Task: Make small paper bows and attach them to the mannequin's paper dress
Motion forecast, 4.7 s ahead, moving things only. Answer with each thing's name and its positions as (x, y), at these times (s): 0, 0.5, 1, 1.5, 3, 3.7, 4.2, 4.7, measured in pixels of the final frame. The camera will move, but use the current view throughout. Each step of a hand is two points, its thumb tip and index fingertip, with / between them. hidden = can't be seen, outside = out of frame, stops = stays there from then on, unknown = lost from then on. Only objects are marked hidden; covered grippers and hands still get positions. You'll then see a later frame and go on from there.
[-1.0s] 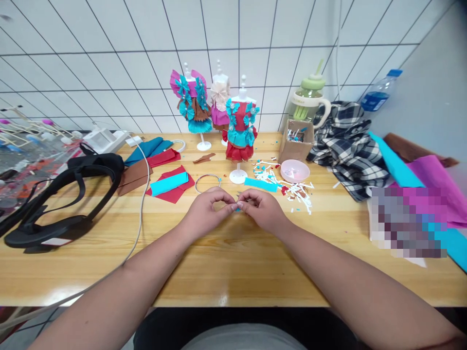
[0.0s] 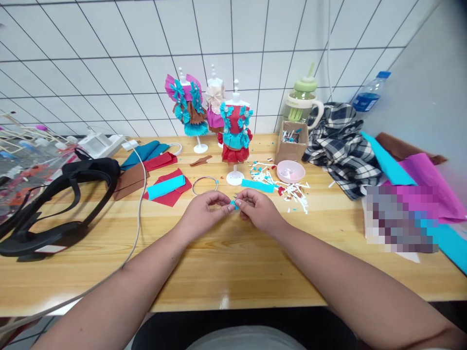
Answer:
left hand: (234, 206)/(231, 206) (232, 202)/(229, 203) (233, 204)/(230, 207) (232, 199)/(231, 199) (237, 208)/(232, 209) (237, 214)/(236, 216) (234, 206)/(232, 209) (233, 205)/(231, 207)

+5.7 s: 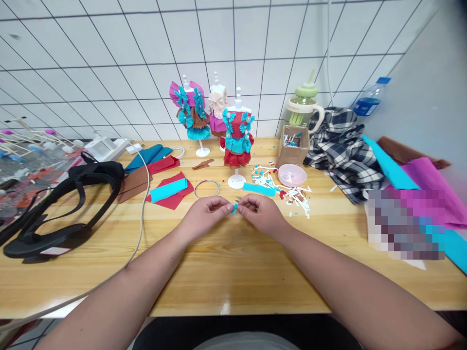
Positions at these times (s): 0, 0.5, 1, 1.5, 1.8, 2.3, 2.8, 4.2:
right hand: (238, 209)/(238, 210) (235, 208)/(236, 209) (236, 210)/(241, 213) (236, 206)/(239, 207) (236, 204)/(239, 206) (232, 205)/(237, 205) (237, 208)/(237, 206) (239, 199)/(242, 201)

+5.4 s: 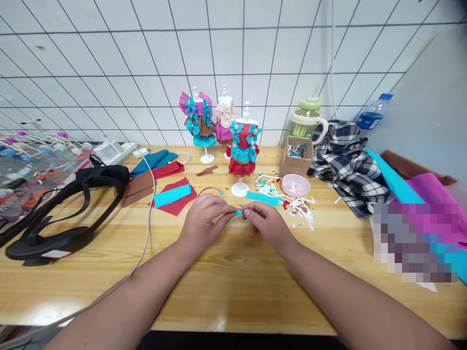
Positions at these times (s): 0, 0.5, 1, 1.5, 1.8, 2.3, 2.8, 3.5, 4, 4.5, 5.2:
small turquoise paper bow: (239, 213) (239, 211) (236, 215) (240, 214) (242, 212) (242, 211) (243, 210) (238, 216) (238, 225) (238, 222) (240, 226)
thin roll of white tape: (210, 194) (210, 194) (210, 194) (210, 194) (210, 194) (210, 194) (210, 194) (210, 194) (210, 194) (210, 194) (218, 187)
left hand: (233, 213)/(236, 212) (231, 210)/(231, 194) (238, 218)/(235, 220) (241, 219)/(237, 219) (241, 220)/(237, 222) (243, 219)/(238, 220) (238, 213)/(238, 217) (236, 219)/(236, 218) (238, 219)/(236, 221) (226, 206)/(227, 205) (219, 201)/(219, 200)
right hand: (244, 212)/(242, 216) (243, 214)/(244, 215) (241, 216)/(240, 216) (242, 214)/(244, 215) (243, 211)/(246, 214) (244, 210)/(246, 214) (244, 209)/(247, 213) (242, 216)/(242, 219) (240, 221)/(239, 224) (243, 220)/(241, 223) (249, 212)/(245, 200)

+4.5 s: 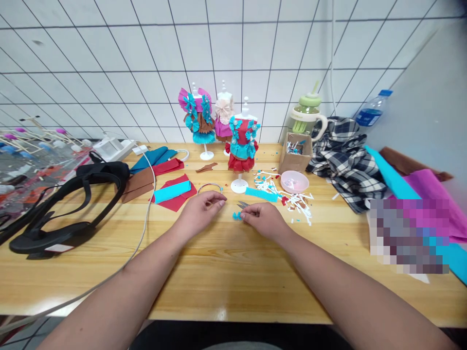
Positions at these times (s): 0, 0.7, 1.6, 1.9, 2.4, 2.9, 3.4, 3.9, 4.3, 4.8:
thin roll of white tape: (210, 192) (217, 183) (231, 200) (227, 204) (225, 205) (227, 206) (226, 206) (227, 206) (199, 183) (199, 196)
left hand: (224, 202)/(226, 201) (218, 196)/(218, 196) (237, 219)/(245, 202) (238, 218)/(245, 209) (238, 216)/(243, 204) (239, 220)/(243, 204) (239, 219)/(243, 209) (231, 213)/(231, 220) (203, 188)/(206, 190) (236, 211)/(235, 214)
right hand: (242, 215)/(239, 218) (247, 207)/(243, 196) (243, 213)/(239, 201) (242, 213)/(239, 205) (242, 212)/(237, 200) (243, 210)/(238, 199) (244, 209)/(242, 209) (244, 211)/(242, 216) (249, 207)/(249, 211) (244, 212)/(244, 216)

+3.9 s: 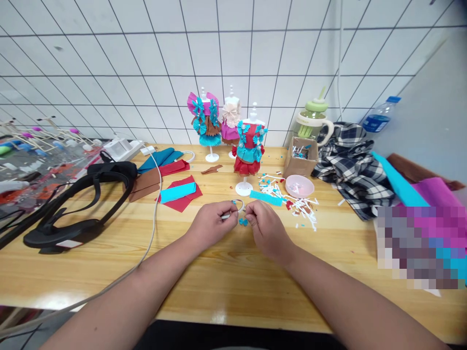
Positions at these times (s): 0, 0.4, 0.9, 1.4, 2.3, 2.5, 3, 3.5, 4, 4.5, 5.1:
thin roll of white tape: (233, 208) (206, 185) (206, 197) stops
left hand: (236, 216)/(236, 222) (209, 190)/(212, 192) (241, 214)/(240, 217) (248, 222)/(247, 224) (244, 216)/(244, 216) (242, 213)/(240, 216) (238, 215)/(238, 219) (241, 213)/(240, 217) (238, 213)/(243, 215) (241, 216)/(242, 220) (242, 217)/(246, 218)
right hand: (249, 214)/(247, 219) (255, 210)/(255, 215) (249, 215)/(249, 219) (248, 217)/(247, 219) (247, 214)/(245, 215) (247, 214)/(243, 215) (245, 216)/(240, 213) (246, 216)/(239, 212) (246, 218)/(238, 210) (246, 216)/(242, 215) (254, 203)/(255, 207)

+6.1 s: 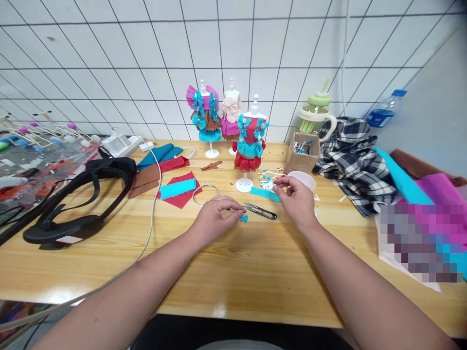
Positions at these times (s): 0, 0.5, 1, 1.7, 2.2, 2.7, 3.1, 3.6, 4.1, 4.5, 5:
left hand: (244, 211)/(247, 213) (242, 210)/(246, 212) (242, 210)/(244, 211) (237, 205)/(239, 206) (237, 205)/(238, 206) (244, 213)/(240, 215) (243, 217)/(240, 219) (245, 218)/(244, 219) (242, 216)/(243, 215) (242, 213)/(242, 209) (241, 211)/(241, 213)
right hand: (276, 187)/(274, 182) (270, 190)/(266, 184) (248, 210)/(244, 209) (254, 203)/(249, 190) (252, 218)/(247, 187) (251, 214)/(247, 185) (250, 215)/(252, 184) (253, 214)/(251, 186) (248, 215)/(249, 190) (251, 213)/(252, 188) (250, 216)/(241, 202)

